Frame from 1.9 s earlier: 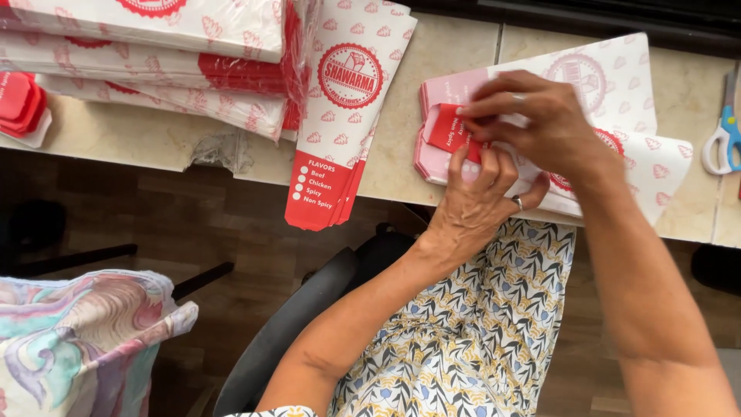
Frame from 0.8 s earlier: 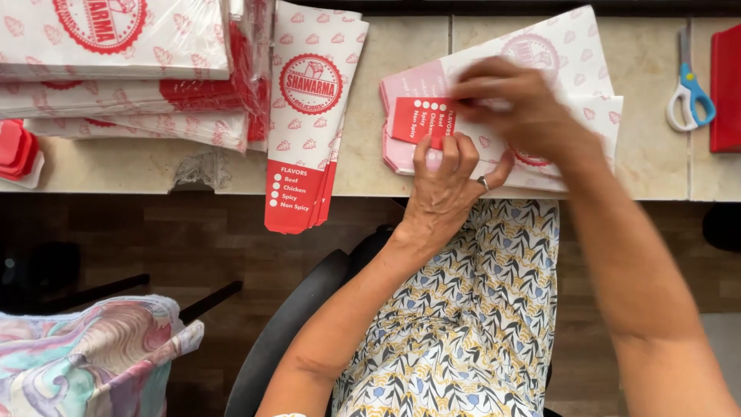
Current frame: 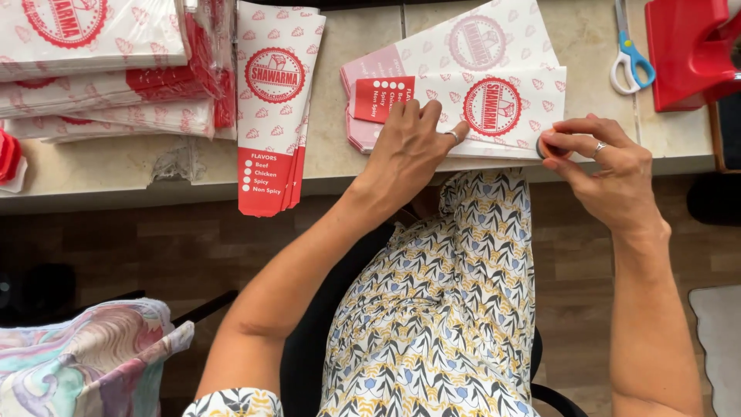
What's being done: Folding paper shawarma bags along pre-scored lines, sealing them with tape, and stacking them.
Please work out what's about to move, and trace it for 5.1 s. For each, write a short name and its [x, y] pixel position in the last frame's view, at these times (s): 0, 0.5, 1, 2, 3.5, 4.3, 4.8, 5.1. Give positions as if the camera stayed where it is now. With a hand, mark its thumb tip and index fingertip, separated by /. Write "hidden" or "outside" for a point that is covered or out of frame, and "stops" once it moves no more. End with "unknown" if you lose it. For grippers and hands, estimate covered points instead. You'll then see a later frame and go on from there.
red and white paper shawarma bag: [465, 109] [463, 109] [277, 120] [278, 98] [278, 109] stops
red and white paper shawarma bag: [452, 56] [452, 56] [452, 56] [452, 56] [458, 89] stops
small orange tape roll: [553, 145] [617, 116] [615, 115] [606, 114] stops
left hand: [425, 137]/[465, 119] [446, 114]/[469, 95] [320, 148]/[245, 136] [330, 154]/[255, 128] [398, 143]/[389, 136] [400, 149]/[391, 141] [400, 144]/[391, 139] [400, 140]/[390, 139]
right hand: [543, 156]/[548, 135] [610, 122]/[618, 103] [604, 119]/[616, 105] [481, 145]/[487, 138] [489, 141]/[489, 139] [449, 145]/[453, 142] [445, 147]/[451, 143] [444, 150]/[452, 144]

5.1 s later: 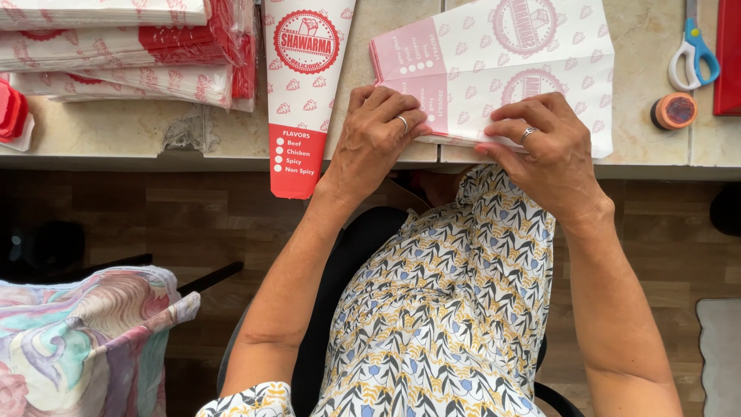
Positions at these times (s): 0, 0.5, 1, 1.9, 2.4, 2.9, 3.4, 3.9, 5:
left hand: [432, 124]/[421, 121] [428, 124]/[420, 121] [426, 129]/[420, 121] [427, 132]/[421, 123] [428, 136]/[421, 122] [426, 133]/[422, 122] [426, 131]/[423, 122] [428, 126]/[423, 123] [405, 131]/[395, 127]
right hand: [479, 139]/[488, 133] [474, 134]/[485, 133] [473, 136]/[483, 132] [473, 132]/[484, 131] [473, 130]/[483, 131] [473, 133]/[483, 131] [473, 131]/[482, 128] [476, 125]/[485, 127] [451, 131]/[457, 131]

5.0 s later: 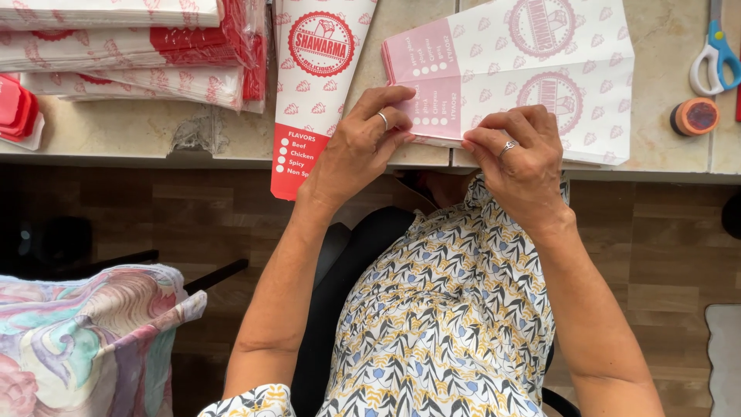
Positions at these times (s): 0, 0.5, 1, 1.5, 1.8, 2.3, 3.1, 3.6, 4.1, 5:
left hand: [416, 135]/[406, 131] [407, 118]/[400, 121] [412, 118]/[403, 124] [440, 128]/[443, 131] [427, 151]/[442, 127] [464, 193]/[474, 131] [468, 204]/[503, 128] [468, 200]/[499, 128] [469, 204]/[500, 130] [464, 191]/[498, 130]
right hand: [463, 136]/[469, 136] [468, 125]/[478, 126] [466, 130]/[475, 127] [471, 129]/[478, 122] [509, 130]/[518, 127] [501, 136]/[513, 131] [541, 141]/[556, 135] [570, 141]/[599, 139] [671, 114]/[705, 114] [523, 151]/[531, 134]

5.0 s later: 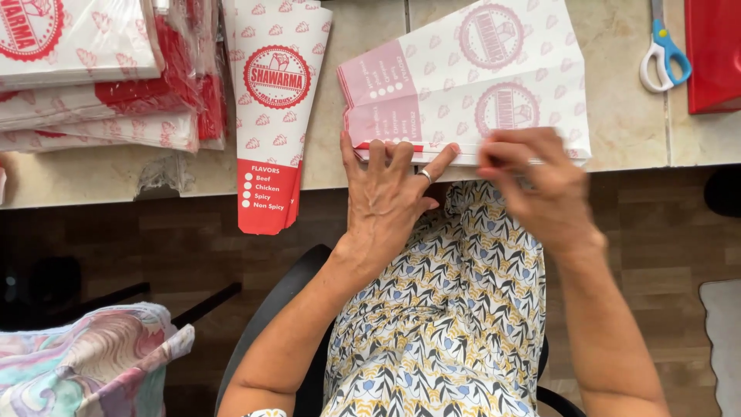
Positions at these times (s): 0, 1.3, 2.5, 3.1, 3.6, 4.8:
red and white paper shawarma bag: [472, 87] [462, 92] [469, 100] [465, 88] [464, 82] [472, 115]
small orange tape roll: hidden [403, 149] hidden [308, 140] stops
left hand: [432, 205]/[455, 146] [441, 172]/[417, 141] [324, 160]/[339, 110] [440, 186]/[437, 173] [454, 175]/[435, 139] [387, 131]/[394, 130]
right hand: [481, 164]/[486, 147] [458, 171]/[462, 155] [463, 157]/[469, 160] [453, 137]/[470, 150] outside [455, 141]/[457, 141]

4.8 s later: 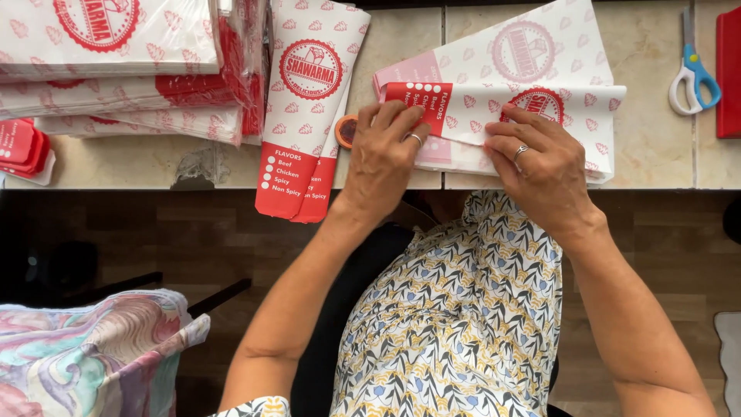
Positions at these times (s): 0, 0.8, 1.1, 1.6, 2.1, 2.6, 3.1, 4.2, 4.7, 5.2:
left hand: [420, 129]/[427, 128] [413, 121]/[417, 120] [413, 118]/[420, 120] [399, 117]/[418, 116] [410, 119]/[422, 127] [439, 121]/[438, 127] [501, 185]/[480, 135] [451, 166]/[504, 142] [443, 161]/[502, 141] [463, 161]/[493, 147]
right hand: [484, 142]/[487, 142] [543, 154]/[547, 157] [547, 157]/[546, 156] [551, 156]/[554, 160] [562, 156]/[562, 159] [579, 162]/[557, 160] [513, 187]/[524, 157] [435, 103]/[426, 90] [550, 99]/[551, 89] [381, 106]/[369, 100]

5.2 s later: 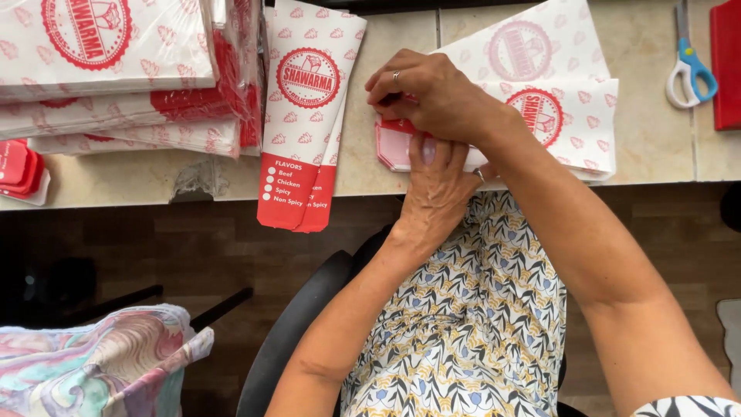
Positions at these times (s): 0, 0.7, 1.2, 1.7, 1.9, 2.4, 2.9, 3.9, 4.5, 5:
red and white paper shawarma bag: [504, 118] [505, 112] [335, 111] [307, 127] [303, 116] stops
left hand: [468, 159]/[499, 144] [474, 130]/[516, 126] [294, 153]/[310, 137] [338, 169]/[279, 144] [337, 143]/[272, 136] [403, 177]/[382, 120] [409, 164]/[394, 99] [421, 168]/[399, 133] [423, 167]/[398, 135] [425, 165]/[400, 139]
right hand: [385, 107]/[374, 101] [648, 114]/[658, 95] [646, 118]/[664, 93] [645, 116]/[662, 93] [647, 117]/[670, 87] [582, 172]/[623, 115] [577, 178]/[613, 137] [579, 181]/[619, 137] [579, 182]/[623, 137] [506, 164]/[517, 162]

